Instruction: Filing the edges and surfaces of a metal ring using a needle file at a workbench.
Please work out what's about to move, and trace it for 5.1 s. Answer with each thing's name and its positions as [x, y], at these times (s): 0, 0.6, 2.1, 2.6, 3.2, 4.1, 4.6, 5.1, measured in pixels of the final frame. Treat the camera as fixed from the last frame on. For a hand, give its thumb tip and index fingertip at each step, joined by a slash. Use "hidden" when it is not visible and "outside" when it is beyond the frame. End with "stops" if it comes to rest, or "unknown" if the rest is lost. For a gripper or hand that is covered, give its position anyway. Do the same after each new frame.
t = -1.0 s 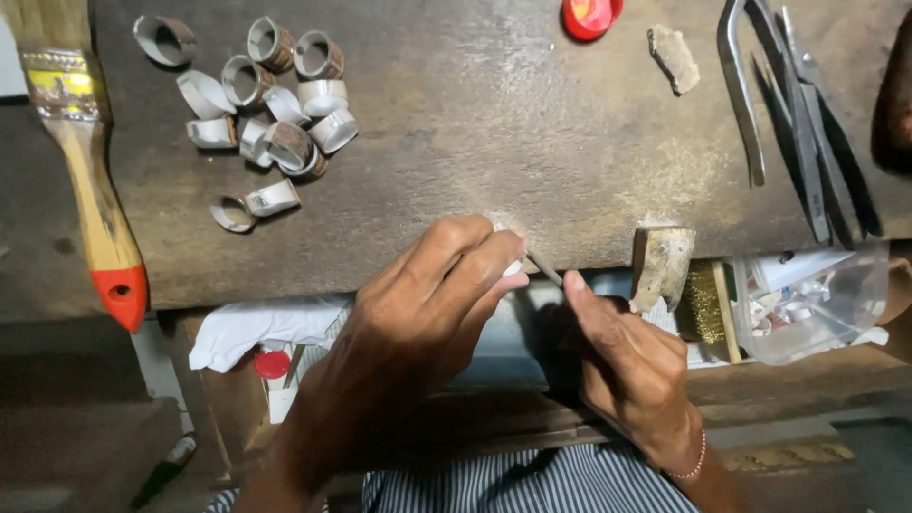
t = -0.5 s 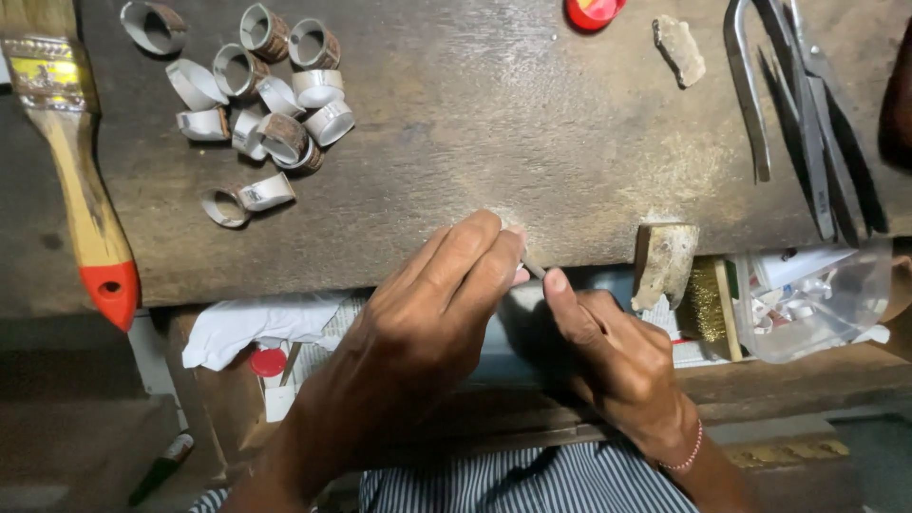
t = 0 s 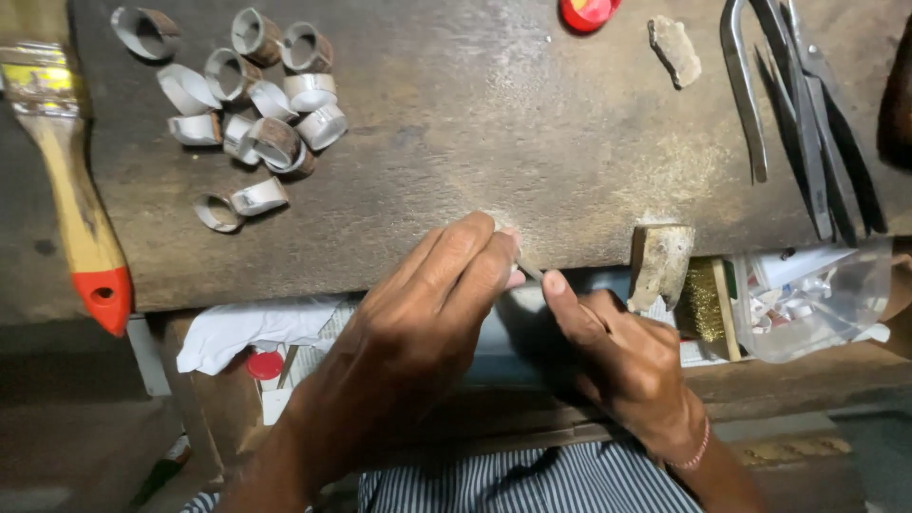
silver metal ring: [513, 265] [511, 260] [571, 310] [605, 332] [587, 333] [573, 333] [563, 335] [585, 335]
thin steel needle file: [532, 271] [530, 271] [585, 296] [572, 301] [572, 317] [569, 313] [585, 308] [593, 310]
left hand: [508, 277]/[511, 241] [519, 276]/[509, 236] [589, 329]/[557, 302] [618, 352]/[598, 318] [596, 358]/[573, 329] [590, 359]/[567, 315] [598, 372]/[566, 346] [595, 366]/[589, 351]
right hand: [577, 329]/[557, 282] [584, 333]/[554, 291] [617, 335]/[596, 306] [614, 336]/[589, 319] [602, 346]/[589, 323] [605, 346]/[591, 320] [608, 351]/[602, 316] [615, 354]/[613, 314]

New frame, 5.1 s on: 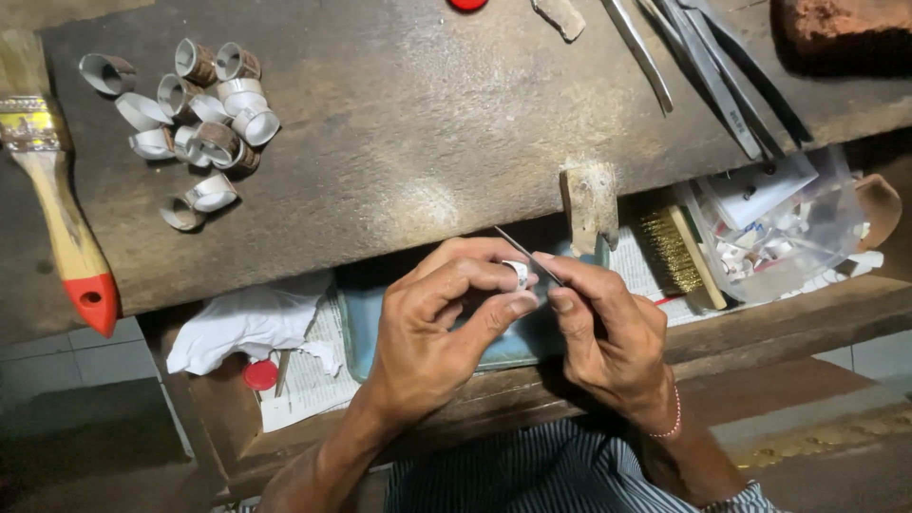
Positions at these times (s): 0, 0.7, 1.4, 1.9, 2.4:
thin steel needle file: [533, 259] [528, 259] [558, 263] [555, 270] [566, 263]
left hand: [529, 302]/[522, 289] [530, 299]/[516, 258] [523, 284]/[512, 239] [527, 289]/[513, 239] [525, 292]/[517, 244]
right hand: [559, 297]/[553, 261] [555, 293]/[552, 259] [584, 292]/[578, 262] [565, 292]/[562, 267] [572, 284]/[567, 262]

